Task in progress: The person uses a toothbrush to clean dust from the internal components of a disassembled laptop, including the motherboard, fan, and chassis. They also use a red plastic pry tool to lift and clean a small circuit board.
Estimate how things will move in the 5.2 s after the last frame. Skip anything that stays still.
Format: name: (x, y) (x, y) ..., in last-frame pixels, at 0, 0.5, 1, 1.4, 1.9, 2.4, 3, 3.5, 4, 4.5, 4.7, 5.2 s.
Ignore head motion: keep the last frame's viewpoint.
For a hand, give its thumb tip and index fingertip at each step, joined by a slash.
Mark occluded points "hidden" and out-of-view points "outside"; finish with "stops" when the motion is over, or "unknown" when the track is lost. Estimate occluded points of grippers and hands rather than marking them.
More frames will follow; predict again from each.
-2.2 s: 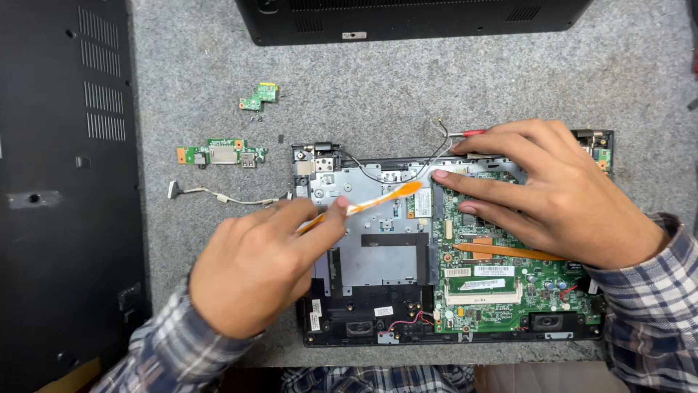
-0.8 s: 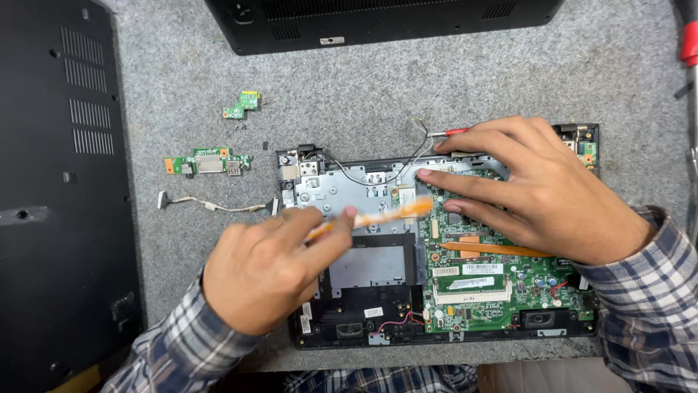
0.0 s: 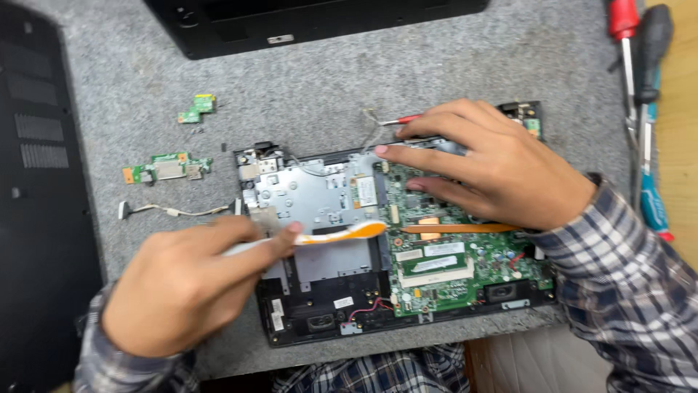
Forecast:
orange and white toothbrush: (294, 239) (194, 270) (199, 235) (190, 256) (183, 261) (175, 266) stops
slim red pry tool: (413, 118) (413, 118) (413, 118) (413, 118) hidden hidden (280, 215) (315, 171) (324, 169) (361, 179) (342, 170) (341, 179)
left hand: (267, 256)/(289, 234) (174, 306)/(175, 295) (171, 276)/(170, 278) (229, 298)/(246, 253) (419, 99)/(423, 105) (433, 99)/(423, 109) (294, 237)/(270, 212) (315, 178)/(323, 175) (319, 177)/(329, 177) (348, 186)/(344, 190) (341, 178)/(335, 188) (341, 186)/(336, 181)
right hand: (412, 185)/(385, 149) (465, 128)/(448, 94) (550, 69)/(547, 23) (684, 30)/(671, 18) outside outside/(680, 29) (539, 79)/(523, 77) (470, 129)/(454, 121) (469, 130)/(450, 122) (371, 194)/(361, 167) (349, 175)/(337, 159) (347, 176)/(330, 174)

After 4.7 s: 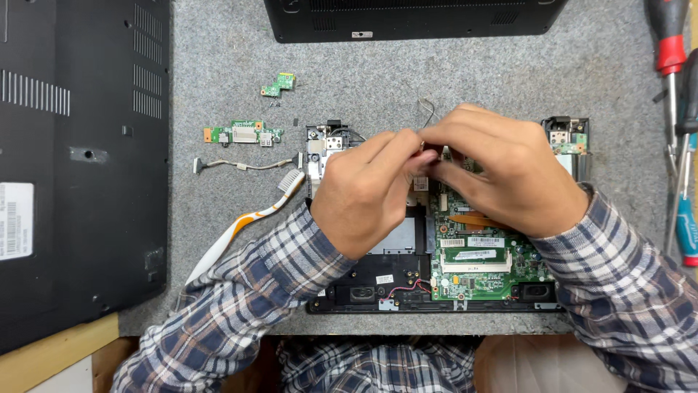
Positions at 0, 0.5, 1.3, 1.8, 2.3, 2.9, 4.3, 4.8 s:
slim red pry tool: (422, 151) (423, 156) (440, 152) (443, 151) (425, 154) (423, 152) (473, 111) (446, 138)
left hand: (427, 155)/(420, 163) (432, 159)/(427, 154) (440, 150)/(438, 151) (441, 150)/(437, 152) (449, 158)/(419, 156) (447, 153)/(416, 158) (419, 189)/(404, 158) (417, 190)/(397, 161)
right hand: (427, 157)/(421, 140) (428, 156)/(413, 152) (426, 163)/(421, 151) (424, 163)/(421, 154) (426, 163)/(422, 146) (419, 163)/(417, 156) (449, 125)/(447, 122) (426, 150)/(430, 143)

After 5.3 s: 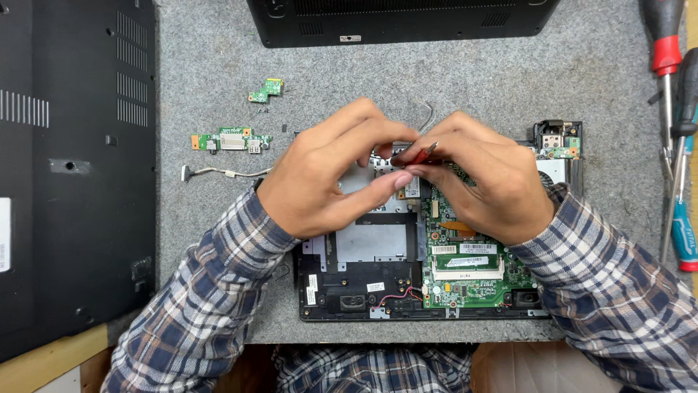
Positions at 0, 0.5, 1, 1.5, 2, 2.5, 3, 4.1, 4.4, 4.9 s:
slim red pry tool: (421, 156) (413, 152) (417, 156) (417, 157) (428, 146) (449, 135) (452, 132) (457, 130) stops
left hand: (409, 179)/(416, 135) (427, 160)/(422, 138) (423, 158)/(421, 155) (431, 159)/(409, 157) (406, 214)/(384, 167) (413, 198)/(397, 170) (416, 198)/(400, 161) (393, 168)/(407, 167) (390, 168)/(407, 165) (389, 174)/(407, 169)
right hand: (412, 166)/(409, 156) (412, 163)/(415, 165) (411, 172)/(402, 158) (410, 171)/(411, 158) (421, 156)/(411, 148) (440, 139)/(428, 141) (441, 136)/(431, 135) (446, 131)/(436, 129) stops

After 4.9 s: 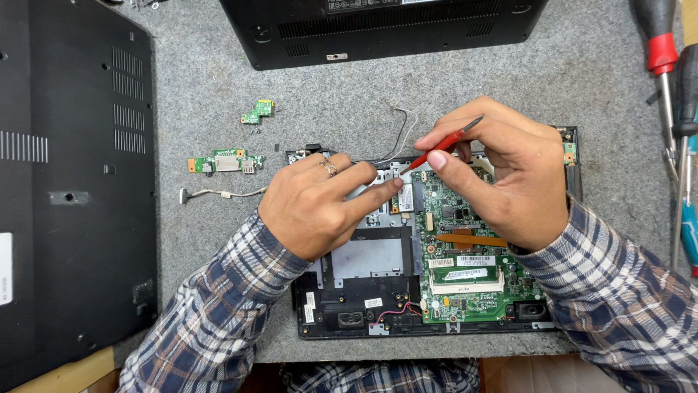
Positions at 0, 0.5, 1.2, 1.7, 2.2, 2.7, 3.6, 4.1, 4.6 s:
slim red pry tool: (442, 146) (442, 146) (439, 147) (446, 141) (494, 109) (490, 113) (485, 120) (569, 124) (614, 179)
small wireless card with white label: (404, 198) (404, 198) (404, 198) (404, 198) (404, 198) (404, 198) (398, 195) (384, 185) (370, 184)
left hand: (378, 190)/(397, 183) (381, 185)/(383, 180) (369, 187)/(362, 182) (333, 183)/(327, 185) (373, 103)/(358, 106) (362, 106)/(362, 104) (403, 212)/(380, 184) (375, 202)/(362, 171) (367, 200)/(352, 170)
right hand: (429, 148)/(421, 146) (428, 149)/(420, 146) (427, 148)/(421, 147) (435, 141)/(433, 139) (481, 107)/(476, 105) (478, 109)/(473, 107) (470, 114)/(464, 115) (559, 129)/(532, 118) (609, 187)/(638, 113)

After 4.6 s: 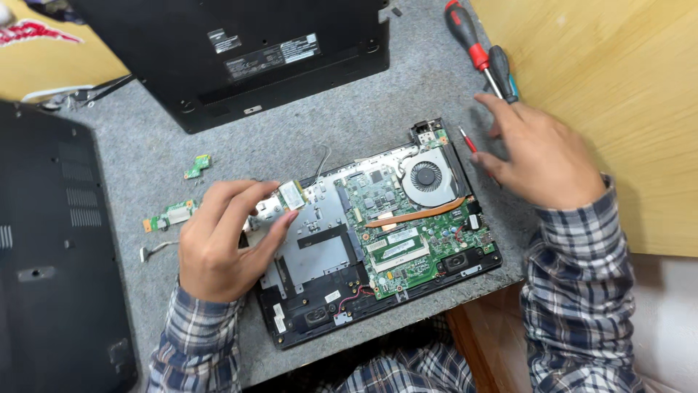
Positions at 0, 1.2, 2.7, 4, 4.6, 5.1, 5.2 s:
orange and white toothbrush: hidden (167, 293) (260, 187) (264, 186) (253, 181) (255, 183) (269, 187)
small wireless card with white label: (291, 195) (294, 193) (318, 159) (306, 166) (326, 151) (327, 154) (310, 166)
left hand: (291, 208)/(272, 187) (164, 309)/(179, 285) (242, 192)/(254, 176) (249, 192)/(260, 174) stops
right hand: (475, 157)/(473, 102) (300, 210)/(300, 197) (318, 170)/(316, 162) (305, 179)/(305, 170) (312, 168)/(313, 159) (312, 171)/(309, 163) (310, 174)/(309, 166)

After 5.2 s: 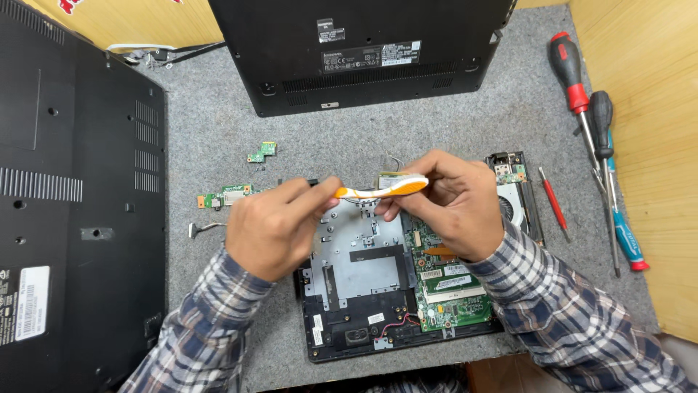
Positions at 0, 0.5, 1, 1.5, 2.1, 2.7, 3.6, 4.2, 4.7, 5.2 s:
orange and white toothbrush: (339, 192) (333, 191) (316, 180) (324, 184) (332, 194) (340, 203) (328, 198) (338, 201) (311, 185) (291, 168)
small wireless card with white label: (390, 180) (397, 180) (408, 174) (391, 179) (395, 179) (395, 181) (384, 190) stops
left hand: (320, 195)/(336, 181) (318, 196)/(332, 180) (310, 190)/(320, 176) (317, 193)/(329, 178) (322, 199)/(340, 182) (317, 204)/(334, 189) (305, 196)/(325, 181) (323, 203)/(333, 187) (299, 187)/(307, 175) (283, 174)/(288, 166)
right hand: (394, 190)/(393, 181) (393, 196)/(392, 188) (402, 183)/(406, 178) (396, 187)/(391, 176) (396, 193)/(389, 178) (395, 199)/(395, 187) (389, 199)/(384, 186) stops

